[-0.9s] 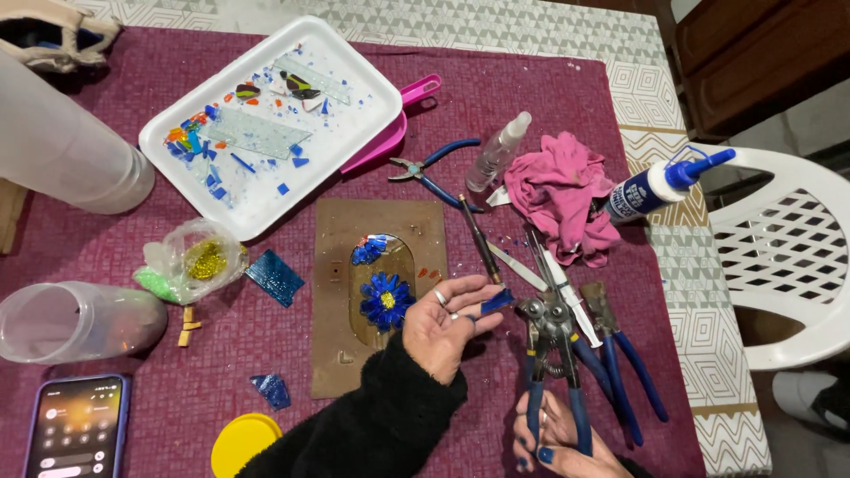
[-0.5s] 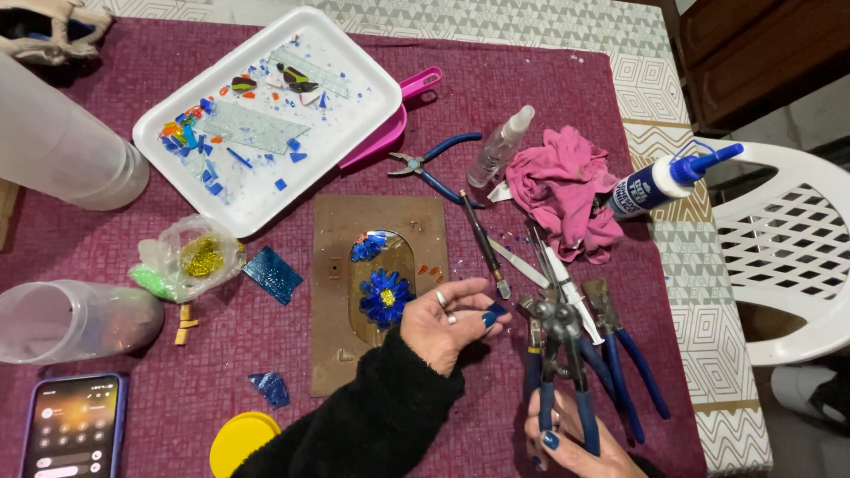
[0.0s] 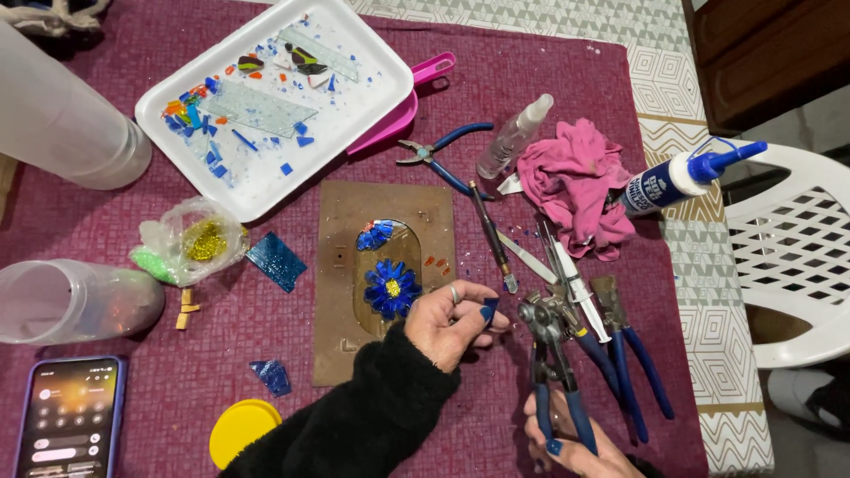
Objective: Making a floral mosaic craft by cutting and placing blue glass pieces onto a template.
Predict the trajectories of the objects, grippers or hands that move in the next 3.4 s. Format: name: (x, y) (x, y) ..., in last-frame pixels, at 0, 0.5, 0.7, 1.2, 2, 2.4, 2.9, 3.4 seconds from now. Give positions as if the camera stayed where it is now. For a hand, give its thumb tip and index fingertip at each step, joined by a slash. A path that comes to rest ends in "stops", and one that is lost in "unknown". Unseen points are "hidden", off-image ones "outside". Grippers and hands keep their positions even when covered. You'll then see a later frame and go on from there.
small blue glass piece: (490, 305) (498, 324) (497, 324) (495, 324) (495, 329) (495, 331) (492, 339) (492, 338)
blue-handled wheeled glass nippers: (554, 369) (537, 383) (536, 384) (535, 385) (540, 383) (543, 385) stops
left hand: (485, 310)/(492, 297) (491, 324)/(500, 311) (491, 327)/(500, 315) (487, 332)/(504, 317) (487, 331)/(506, 325) (484, 330)/(503, 324) (479, 344)/(499, 334) (481, 344)/(500, 335)
right hand: (552, 453)/(529, 411) (561, 469)/(517, 419) (562, 469)/(515, 420) (566, 472)/(515, 421) outside/(532, 422) (583, 476)/(537, 419) outside/(537, 422) (579, 476)/(539, 419)

